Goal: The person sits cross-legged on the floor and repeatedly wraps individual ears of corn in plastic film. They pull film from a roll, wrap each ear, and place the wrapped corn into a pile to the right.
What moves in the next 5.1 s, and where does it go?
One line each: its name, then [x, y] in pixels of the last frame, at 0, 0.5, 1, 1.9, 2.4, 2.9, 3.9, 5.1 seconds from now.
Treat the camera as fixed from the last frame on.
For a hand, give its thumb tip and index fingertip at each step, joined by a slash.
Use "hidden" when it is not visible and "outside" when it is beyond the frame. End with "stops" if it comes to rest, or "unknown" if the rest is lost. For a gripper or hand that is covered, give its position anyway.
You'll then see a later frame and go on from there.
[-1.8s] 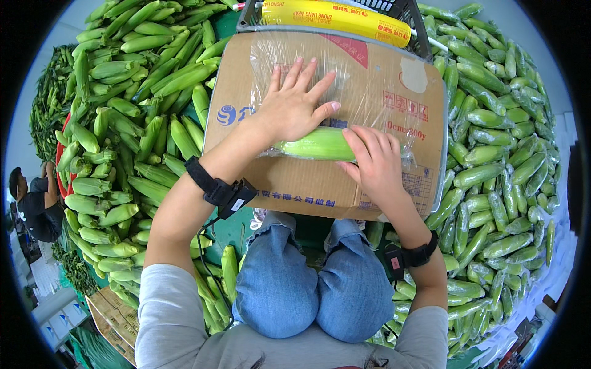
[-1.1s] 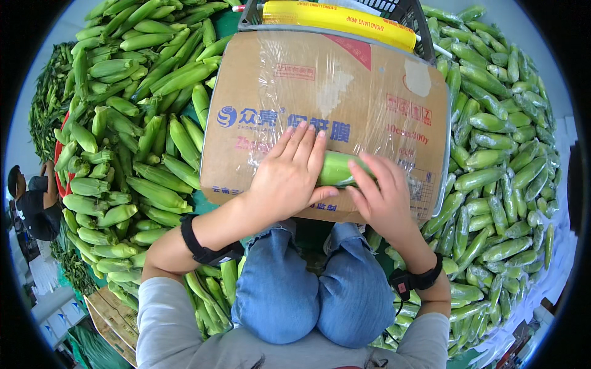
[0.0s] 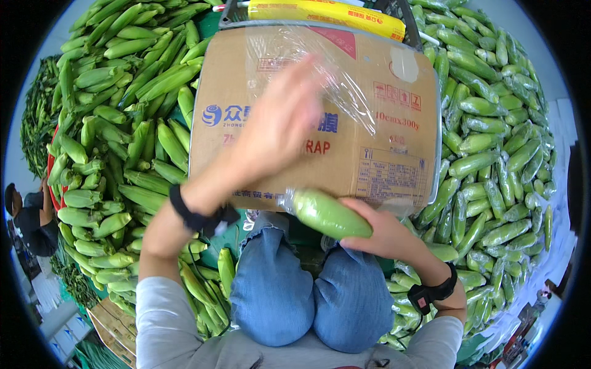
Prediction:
ear of corn: [337, 217] [318, 168] [356, 170] [492, 193] [473, 190] hidden hidden hidden
left hand: [334, 126]/[341, 81] [284, 94]/[290, 87] [278, 132]/[307, 149] [266, 166]/[277, 132] [255, 156]/[263, 130] [254, 131]/[257, 105] [211, 217]/[214, 204] [301, 173]/[329, 140]
right hand: [343, 243]/[345, 197] [340, 188]/[310, 177] [432, 142]/[439, 101] [477, 196]/[499, 193] [462, 206]/[482, 198] [402, 156]/[406, 137] [416, 188]/[415, 184] [407, 188]/[406, 183]

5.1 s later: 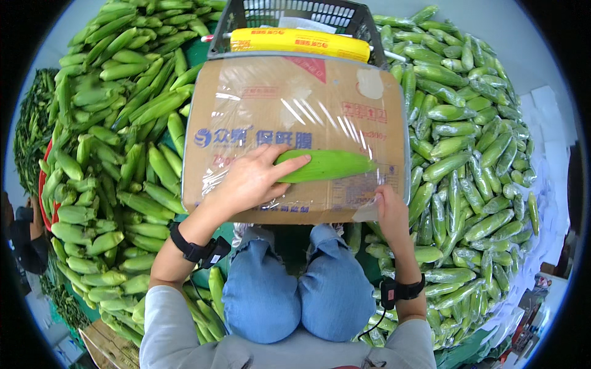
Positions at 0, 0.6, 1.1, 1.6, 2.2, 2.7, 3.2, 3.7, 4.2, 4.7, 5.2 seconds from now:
ear of corn: [321, 166] [293, 148] [303, 194] [292, 127] [305, 176] [293, 150] [371, 169] [409, 228] [513, 246] hidden hidden
left hand: [281, 186]/[304, 155] [223, 164]/[222, 156] [297, 209]/[288, 156] [275, 98]/[277, 80] [278, 118]/[279, 78] [236, 118]/[246, 124] [323, 228]/[341, 160] [255, 178]/[261, 147] [259, 172]/[266, 149] [240, 150]/[237, 124] [199, 107]/[200, 104]
right hand: [381, 194]/[379, 190] [324, 142]/[331, 134] [320, 180]/[327, 172] [308, 151]/[313, 123] [327, 159]/[286, 190] [334, 170]/[325, 133] [430, 144]/[412, 119] [421, 227]/[414, 216] [521, 250]/[520, 250] [363, 170]/[367, 152] [399, 131]/[397, 128]

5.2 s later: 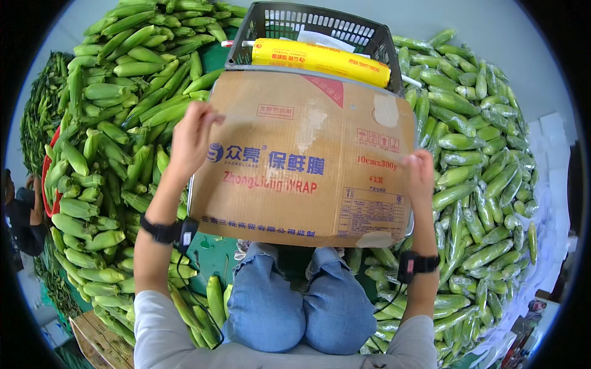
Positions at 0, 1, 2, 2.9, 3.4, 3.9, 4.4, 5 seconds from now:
ear of corn: hidden [144, 200] [302, 170] [302, 137] [345, 215] [303, 183] [362, 219] [470, 212]
left hand: [214, 120]/[215, 118] [160, 212]/[156, 212] [232, 188]/[232, 176] [293, 116]/[296, 93] [321, 163]/[335, 140] [263, 133]/[264, 133] [291, 212]/[318, 203] [279, 217]/[297, 185]
right hand: [409, 161]/[408, 157] [393, 217]/[392, 216] [335, 165]/[340, 157] [312, 159]/[319, 130] [346, 227]/[333, 199] [327, 220]/[328, 178] [444, 170]/[443, 147] [461, 227]/[479, 215]

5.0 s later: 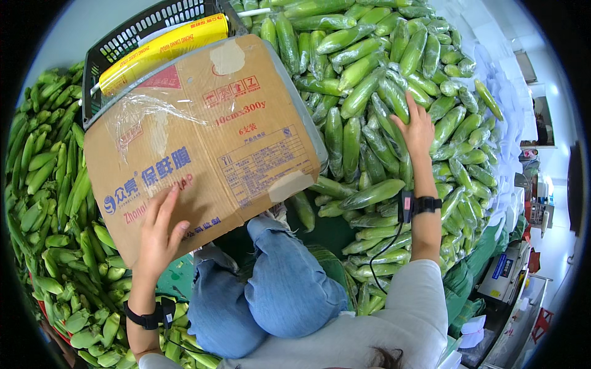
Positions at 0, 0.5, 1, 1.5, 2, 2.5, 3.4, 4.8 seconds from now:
ear of corn: [394, 100] [400, 111] hidden hidden hidden hidden hidden hidden
ear of corn: hidden hidden hidden hidden [135, 258] [121, 228] [187, 156] [191, 195]
left hand: [183, 224]/[175, 188] [149, 226]/[137, 205] [131, 167]/[122, 152] [106, 240]/[106, 235] [140, 257]/[145, 262] [129, 266]/[105, 250] [138, 163]/[139, 159] [168, 141]/[157, 106]
right hand: [393, 119]/[406, 97] [402, 123]/[412, 111] [262, 122]/[254, 110] [310, 126]/[309, 121] [298, 154]/[298, 156] [290, 156]/[290, 159] [194, 139]/[197, 128] [208, 204]/[195, 188]

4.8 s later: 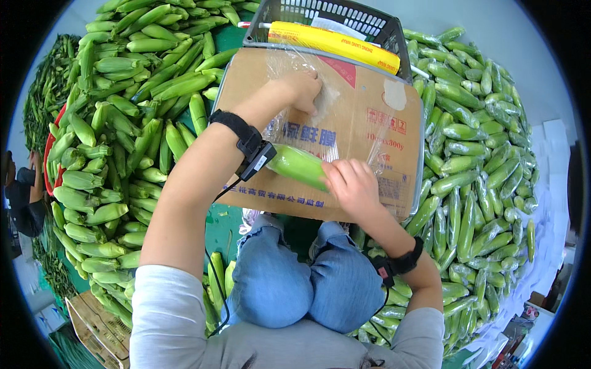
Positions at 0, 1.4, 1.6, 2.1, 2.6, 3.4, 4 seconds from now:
ear of corn: [307, 168] [311, 177] [322, 214] [318, 169] [363, 180] [505, 236] hidden
left hand: [309, 114]/[316, 81] [306, 97]/[311, 78] [329, 84]/[328, 59] [300, 106]/[299, 104] [299, 171]/[301, 161] [259, 174]/[266, 144] [283, 84]/[283, 78]
right hand: [323, 186]/[326, 167] [328, 196]/[326, 163] [327, 236]/[328, 201] [330, 180]/[299, 169] [449, 159]/[435, 127] [490, 237]/[506, 238] [384, 127]/[381, 119]

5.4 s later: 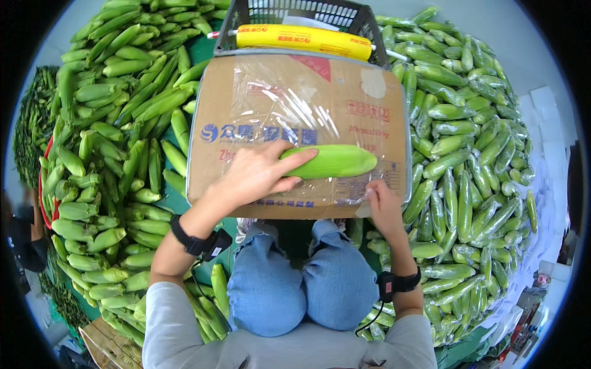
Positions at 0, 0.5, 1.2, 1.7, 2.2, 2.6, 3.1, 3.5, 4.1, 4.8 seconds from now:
ear of corn: [325, 161] [303, 146] [306, 125] [307, 226] [308, 167] [330, 159] [410, 179] [504, 263] hidden hidden
left hand: [293, 181]/[308, 150] [248, 190]/[246, 166] [296, 105]/[286, 70] [301, 87]/[301, 64] [272, 90]/[281, 91] [256, 116]/[275, 127] [341, 207]/[376, 170] [254, 171]/[266, 144] [249, 98]/[247, 83] [172, 194]/[169, 193]
right hand: [371, 192]/[370, 190] [323, 146]/[332, 130] [310, 151]/[312, 116] [329, 236]/[334, 209] [326, 157]/[281, 169] [382, 144]/[396, 113] [414, 173]/[410, 152] [513, 267]/[508, 279] [364, 115]/[362, 108] [387, 194]/[386, 195]

